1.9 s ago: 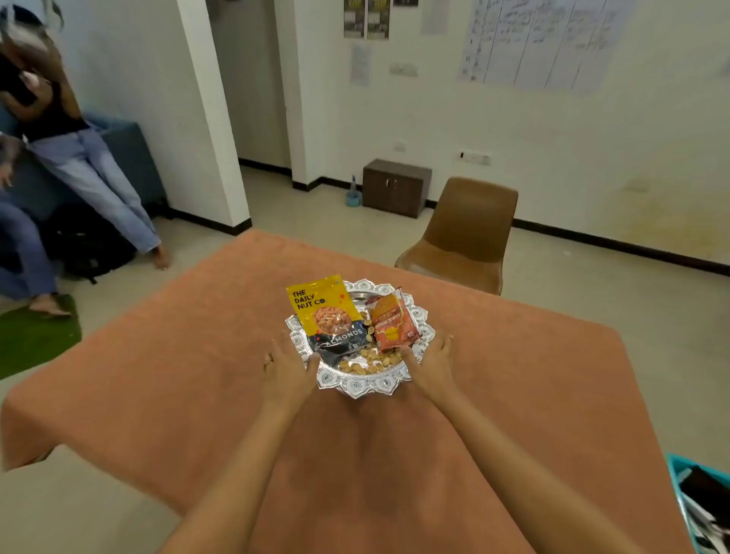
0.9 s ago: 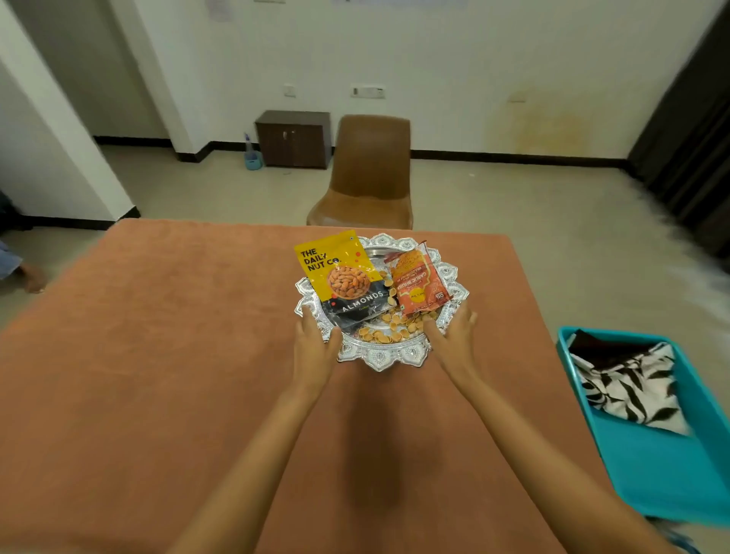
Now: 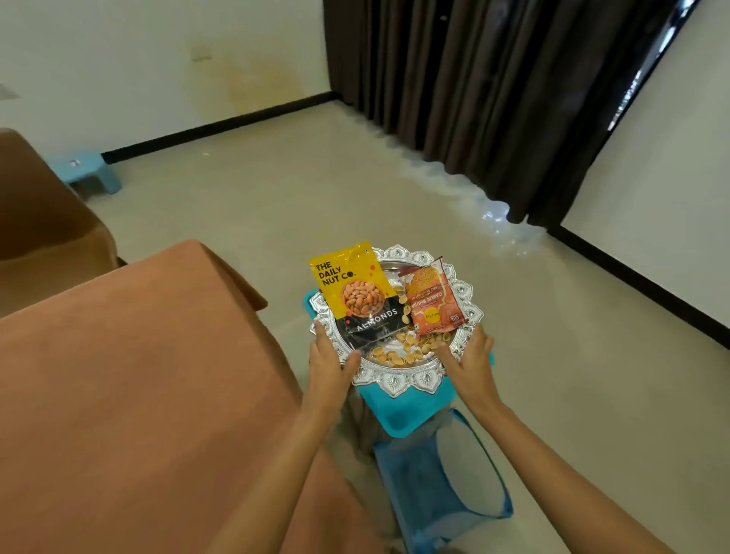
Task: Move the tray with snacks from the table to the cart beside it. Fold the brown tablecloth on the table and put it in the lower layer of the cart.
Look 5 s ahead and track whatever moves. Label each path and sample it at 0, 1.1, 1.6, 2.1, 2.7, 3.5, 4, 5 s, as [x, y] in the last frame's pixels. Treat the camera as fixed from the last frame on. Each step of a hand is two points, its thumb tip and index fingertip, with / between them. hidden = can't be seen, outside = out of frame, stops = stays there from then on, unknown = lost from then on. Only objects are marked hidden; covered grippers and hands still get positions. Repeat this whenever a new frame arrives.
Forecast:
silver tray with snacks: [396, 319] [414, 366] [415, 348] stops
plain brown tablecloth: [131, 423] [131, 423] [131, 423] [45, 551] [95, 531] [77, 530] [135, 474] [135, 468]
left hand: [360, 349]/[323, 319] [388, 382]/[359, 357] [287, 401]/[261, 373] outside outside outside outside outside
right hand: [439, 343]/[465, 319] [443, 384]/[474, 367] [322, 387]/[343, 343] [181, 511]/[221, 436] outside/[80, 488] outside/[34, 503] outside/[39, 496] outside/[12, 507]

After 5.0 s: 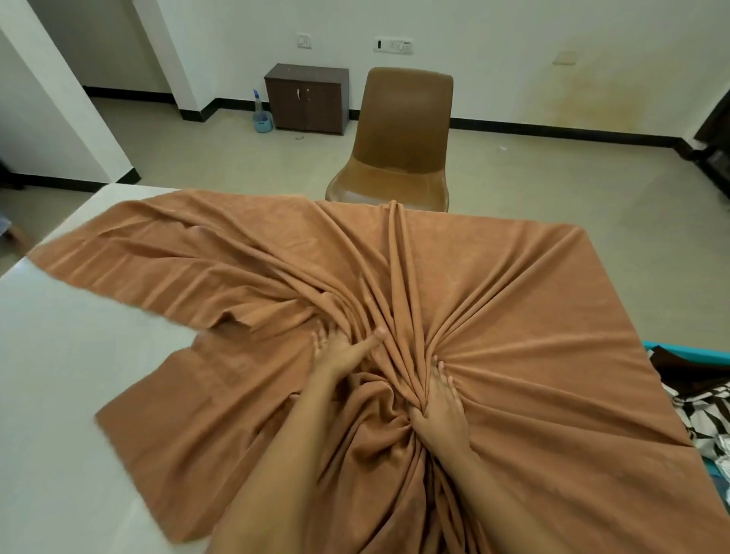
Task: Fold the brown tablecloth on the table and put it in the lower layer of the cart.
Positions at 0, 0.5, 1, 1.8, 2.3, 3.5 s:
plain brown tablecloth: [382, 366] [411, 356] [403, 363] [398, 395] [420, 389] [389, 387]
left hand: [391, 330]/[345, 316] [439, 365]/[415, 320] [414, 361]/[400, 334] [395, 410]/[348, 363] [425, 478]/[443, 419] [436, 351]/[433, 334]
right hand: [412, 401]/[435, 355] [393, 421]/[413, 382] [409, 523]/[396, 463] [503, 438]/[566, 466] [466, 334]/[532, 345] [428, 449]/[398, 402]

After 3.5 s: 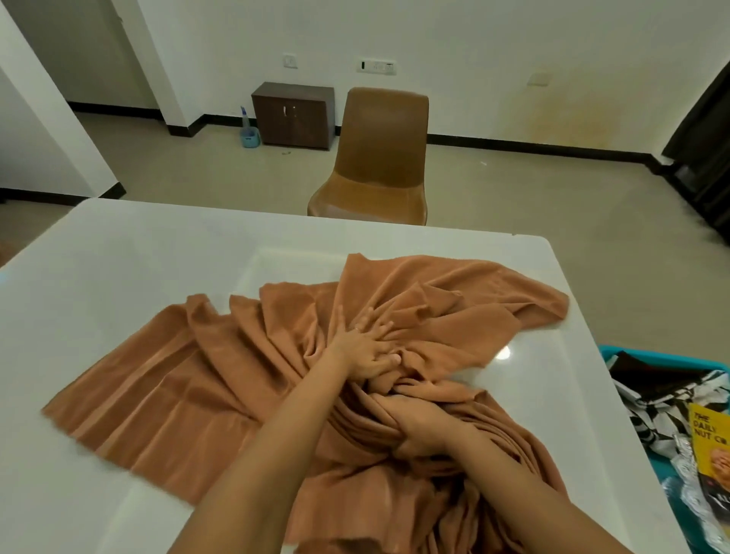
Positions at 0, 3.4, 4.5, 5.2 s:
plain brown tablecloth: [359, 394] [444, 388] [421, 379] [388, 399]
left hand: [400, 357]/[399, 341] [399, 356]/[387, 329] [375, 387]/[378, 389] [321, 359]/[280, 369]
right hand: [389, 452]/[363, 407] [473, 423]/[477, 394] [482, 317]/[494, 337] [410, 345]/[446, 320]

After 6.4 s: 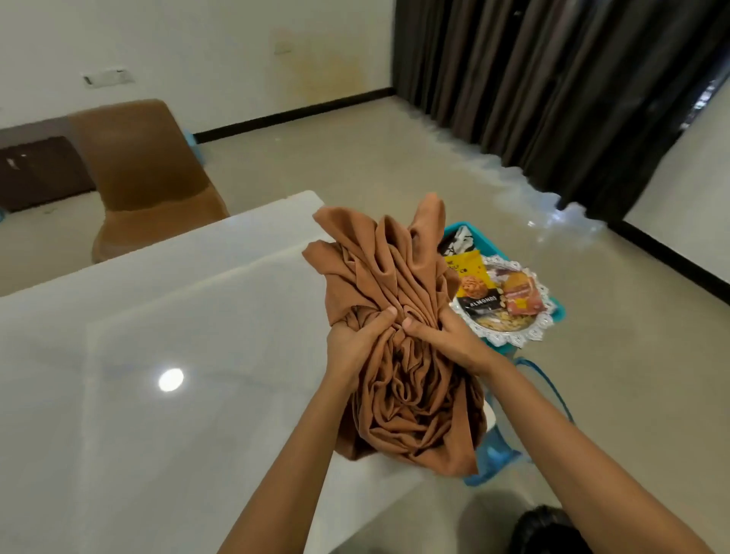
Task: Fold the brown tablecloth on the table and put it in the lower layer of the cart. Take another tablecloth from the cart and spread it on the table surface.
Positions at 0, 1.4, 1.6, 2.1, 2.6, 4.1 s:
plain brown tablecloth: [399, 348] [520, 397] [511, 396] [504, 392] [504, 392] hidden
leaf-patterned brown and white tablecloth: [459, 242] [459, 242] [459, 242] [459, 242] [459, 242] [432, 203]
left hand: [393, 307]/[368, 309] [533, 429]/[527, 409] [535, 424]/[527, 405] [532, 382]/[533, 372] [462, 285]/[456, 275] [410, 232]/[387, 216]
right hand: [402, 320]/[409, 285] [552, 425]/[543, 392] [547, 423]/[539, 397] [535, 382]/[528, 369] [469, 274]/[468, 264] [422, 184]/[417, 184]

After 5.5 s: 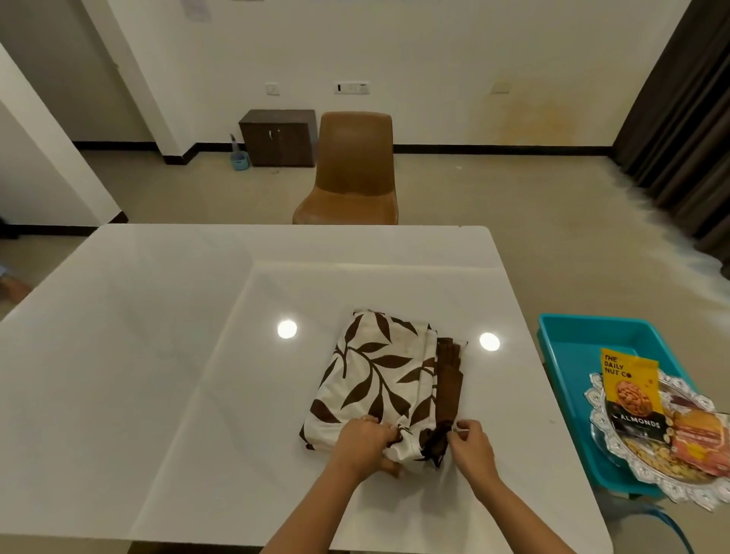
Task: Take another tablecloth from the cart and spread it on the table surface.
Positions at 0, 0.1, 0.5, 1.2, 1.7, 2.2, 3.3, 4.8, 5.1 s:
leaf-patterned brown and white tablecloth: [386, 383] [386, 382] [396, 388] [347, 391] [344, 388] [340, 388] [368, 371] [350, 347] [338, 365]
left hand: [398, 468]/[394, 431] [403, 457]/[395, 430] [343, 364]/[353, 373] [199, 409]/[218, 412] [242, 392]/[216, 380] [364, 395]/[351, 347] [271, 297]/[273, 291] [245, 327]/[240, 333] [232, 346]/[190, 342]
right hand: [452, 433]/[456, 423] [449, 431]/[454, 424] [429, 407]/[451, 411] [446, 413]/[471, 379] [402, 389]/[423, 359] [434, 365]/[435, 353] [438, 360]/[436, 362] [438, 283]/[459, 279] [416, 294]/[429, 310]

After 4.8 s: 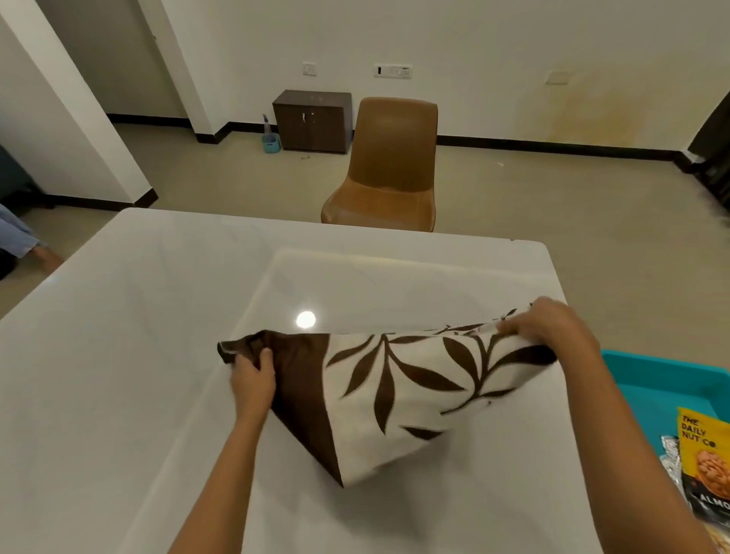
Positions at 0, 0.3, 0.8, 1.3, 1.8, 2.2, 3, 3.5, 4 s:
leaf-patterned brown and white tablecloth: [382, 388] [366, 406] [358, 410] [354, 408] [335, 412] [346, 437] [343, 449] [347, 459] [367, 401]
left hand: [262, 350]/[256, 355] [247, 368]/[200, 360] [315, 403]/[300, 370] [362, 400]/[346, 362] [330, 407]/[309, 376] [273, 422]/[253, 398] [308, 446]/[271, 396] [361, 440]/[311, 415] [338, 364]/[327, 347]
right hand: [496, 321]/[521, 318] [466, 330]/[478, 348] [427, 383]/[428, 369] [446, 396]/[446, 409] [473, 358]/[473, 347] [651, 423]/[670, 426] [513, 439]/[532, 398] [472, 415]/[507, 384] [480, 345]/[503, 322]

